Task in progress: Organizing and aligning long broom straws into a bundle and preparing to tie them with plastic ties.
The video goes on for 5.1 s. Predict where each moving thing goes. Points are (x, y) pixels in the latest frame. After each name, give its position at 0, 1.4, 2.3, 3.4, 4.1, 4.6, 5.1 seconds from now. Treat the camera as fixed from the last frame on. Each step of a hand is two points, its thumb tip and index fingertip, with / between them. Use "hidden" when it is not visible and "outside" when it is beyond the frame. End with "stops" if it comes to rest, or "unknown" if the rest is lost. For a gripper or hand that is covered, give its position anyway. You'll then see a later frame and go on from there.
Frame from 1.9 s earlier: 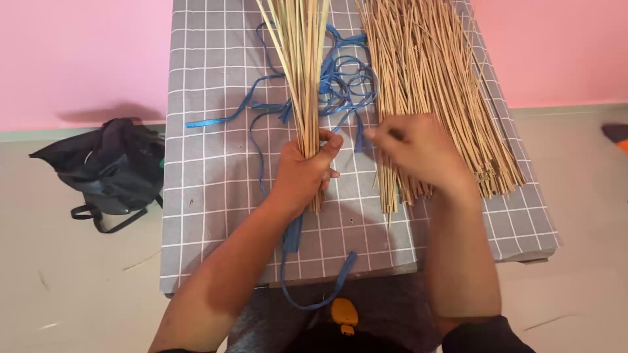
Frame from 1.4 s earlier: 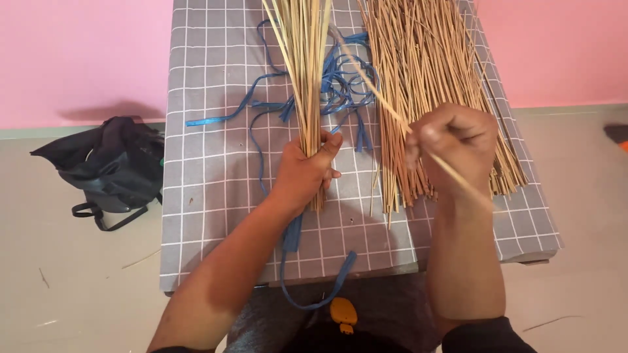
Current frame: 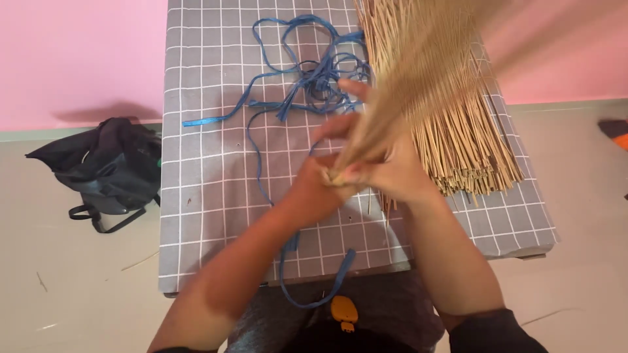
bundle of pale broom straws: (397, 83) (384, 69) (180, 66) (265, 49) (404, 77) (393, 74) (297, 65)
blue plastic tie: (267, 199) (267, 199) (259, 220) (305, 162) (303, 167) (308, 159) (341, 170)
left hand: (375, 176)/(370, 159) (351, 164)/(351, 161) (253, 93)/(269, 110) (303, 125)/(293, 152) (371, 193)/(374, 153) (365, 171)/(351, 130) (331, 131)/(333, 128)
right hand: (329, 184)/(341, 83) (315, 142)/(334, 90) (320, 287)/(320, 290) (357, 74)/(354, 58) (312, 161)/(314, 154) (329, 139)/(324, 134) (393, 120)/(405, 112)

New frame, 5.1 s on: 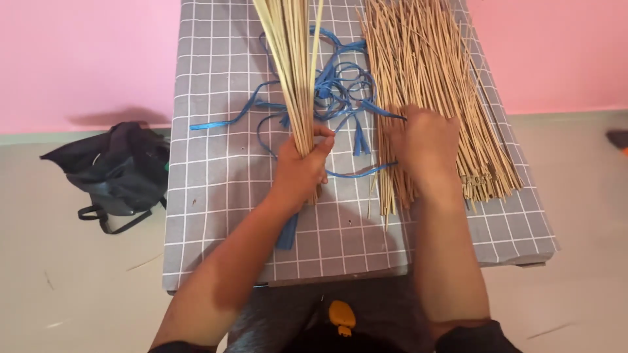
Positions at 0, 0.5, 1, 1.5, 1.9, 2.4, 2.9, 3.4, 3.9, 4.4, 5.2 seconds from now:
bundle of pale broom straws: (297, 74) (307, 75) (317, 79) (319, 73) (338, 72) (316, 74) (313, 76) (324, 80) (340, 81) (430, 85) (426, 84)
blue plastic tie: (339, 175) (270, 166) (278, 157) (278, 167) stops
single broom straw: hidden hidden hidden (401, 97) (353, 87) hidden hidden hidden hidden hidden hidden
single broom straw: hidden hidden hidden hidden hidden hidden (394, 114) (365, 104) (350, 105) hidden hidden
left hand: (330, 137)/(332, 134) (337, 144)/(335, 145) (341, 145)/(339, 143) (339, 143)/(334, 156) (354, 158)/(348, 159) (346, 147)/(342, 156) (342, 141)/(342, 160) (350, 139)/(351, 152) (359, 171)/(349, 171) (372, 205)/(377, 179) (358, 171)/(366, 142)
right hand: (391, 126)/(402, 119) (354, 119)/(385, 59) (386, 146)/(396, 138) (398, 102)/(400, 105) (343, 133)/(342, 133) (389, 131)/(399, 136) (396, 129)/(395, 118) (362, 116)/(361, 110) (336, 138)/(344, 132) (326, 187)/(320, 173) (321, 188)/(320, 158)

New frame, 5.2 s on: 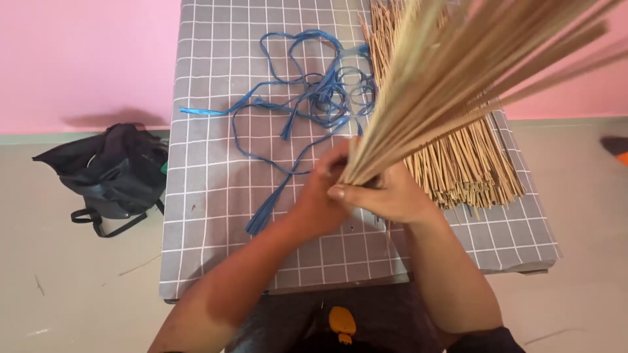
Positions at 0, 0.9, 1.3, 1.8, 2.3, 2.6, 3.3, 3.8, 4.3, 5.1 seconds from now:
bundle of pale broom straws: (432, 88) (395, 83) (347, 83) (353, 83) (351, 82) (351, 84) (333, 83) (313, 83) (312, 81) (298, 72)
thin broom straw: hidden hidden hidden hidden hidden hidden (392, 94) (385, 96) (438, 103) hidden
long thin broom straw: hidden hidden hidden hidden hidden hidden (364, 144) (363, 138) (366, 129) (366, 129)
left hand: (361, 175)/(368, 146) (351, 185)/(360, 169) (342, 152)/(356, 162) (351, 153)/(353, 170) (350, 152)/(352, 170) (351, 153)/(350, 171) (351, 154)/(344, 168) (355, 155)/(343, 166) (348, 157)/(332, 166) (329, 139)/(323, 157)
right hand: (324, 193)/(322, 162) (321, 190)/(313, 155) (416, 124)/(422, 122) (400, 136)/(408, 140) (401, 135)/(410, 136) (406, 127)/(403, 123) (382, 127)/(379, 101) (363, 131)/(367, 121) (451, 89)/(452, 86) (451, 95)/(459, 87)

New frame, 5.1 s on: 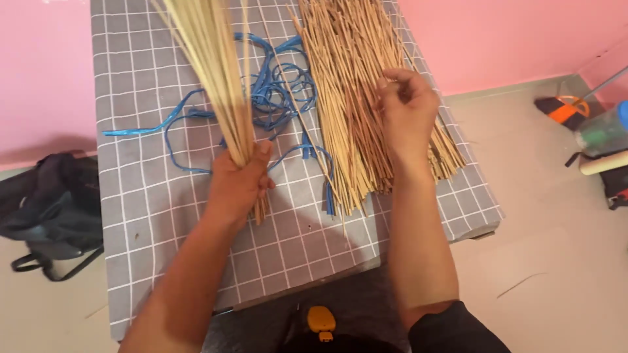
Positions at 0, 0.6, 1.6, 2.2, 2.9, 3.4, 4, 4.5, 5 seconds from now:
bundle of pale broom straws: (220, 76) (244, 83) (241, 83) (246, 85) (213, 84) (210, 80) (282, 89) (306, 87) (322, 80)
single broom straw: hidden hidden (309, 86) (340, 93) (378, 82) hidden hidden hidden hidden
single broom straw: hidden hidden (310, 63) (269, 62) hidden hidden hidden hidden hidden
left hand: (267, 142)/(264, 161) (273, 138)/(272, 162) (292, 156)/(278, 157) (283, 152)/(281, 152) (260, 139)/(259, 144) (260, 140)/(260, 146) (299, 168)/(300, 171) (299, 196)/(303, 188) (304, 185)/(299, 168)
right hand: (381, 81)/(386, 72) (349, 127)/(359, 132) (297, 123)/(300, 116) (337, 93)/(351, 80) (418, 68)/(416, 67) (413, 73)/(426, 61) (293, 129)/(293, 117) (264, 181)/(262, 119) (248, 154)/(253, 135)

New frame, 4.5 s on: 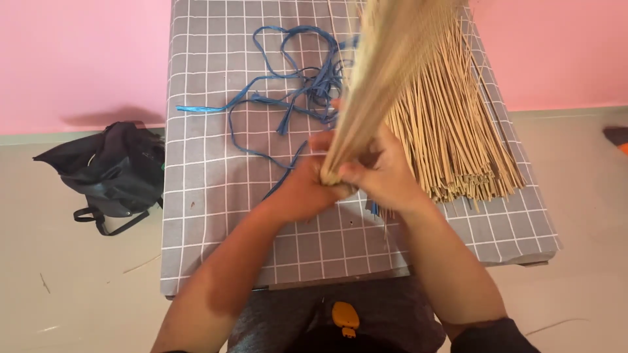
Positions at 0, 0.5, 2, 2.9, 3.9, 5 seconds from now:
bundle of pale broom straws: (378, 83) (394, 78) (323, 86) (294, 77) (315, 80) (296, 81)
blue plastic tie: (285, 167) (285, 167) (285, 167) (333, 147) (266, 170) (340, 167)
left hand: (348, 190)/(352, 184) (354, 181)/(351, 163) (345, 149)/(343, 148) (329, 136)/(328, 135) (343, 147)/(347, 143) (339, 144)/(338, 139)
right hand: (328, 169)/(331, 110) (313, 142)/(321, 125) (368, 134)/(377, 133) (389, 119)/(389, 122) (333, 145)/(337, 143) (408, 115)/(412, 118)

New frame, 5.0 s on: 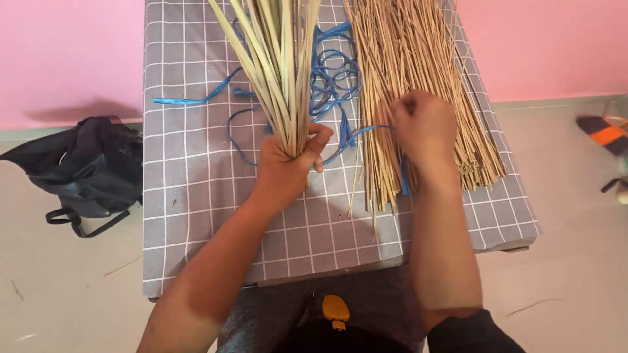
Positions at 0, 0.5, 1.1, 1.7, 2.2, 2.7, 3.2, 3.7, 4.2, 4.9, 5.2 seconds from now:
bundle of pale broom straws: (282, 69) (283, 69) (297, 72) (281, 73) (298, 70) (301, 78) (300, 78) (333, 74) (438, 82) (324, 74) (311, 78)
blue plastic tie: (329, 159) (325, 182) stops
single broom straw: hidden (412, 79) (334, 63) hidden hidden hidden hidden hidden hidden hidden hidden
single broom straw: hidden hidden hidden hidden (407, 84) (367, 85) (380, 85) hidden hidden hidden hidden
left hand: (327, 134)/(326, 130) (325, 131)/(325, 125) (329, 141)/(333, 132) (335, 142)/(337, 133) (334, 143)/(338, 137) (337, 139)/(345, 131) (333, 141)/(340, 134) (344, 165)/(342, 156) (363, 206)/(370, 174) (344, 159)/(350, 153) (337, 151)/(343, 143)
right hand: (395, 105)/(400, 108) (403, 85)/(411, 82) (366, 93)/(361, 98) (406, 113)/(409, 119) (406, 91)/(407, 79) (349, 115)/(353, 102) (364, 106)/(368, 102) (325, 166)/(342, 95) (316, 184)/(297, 147) (411, 105)/(421, 104) (379, 118)/(387, 118)

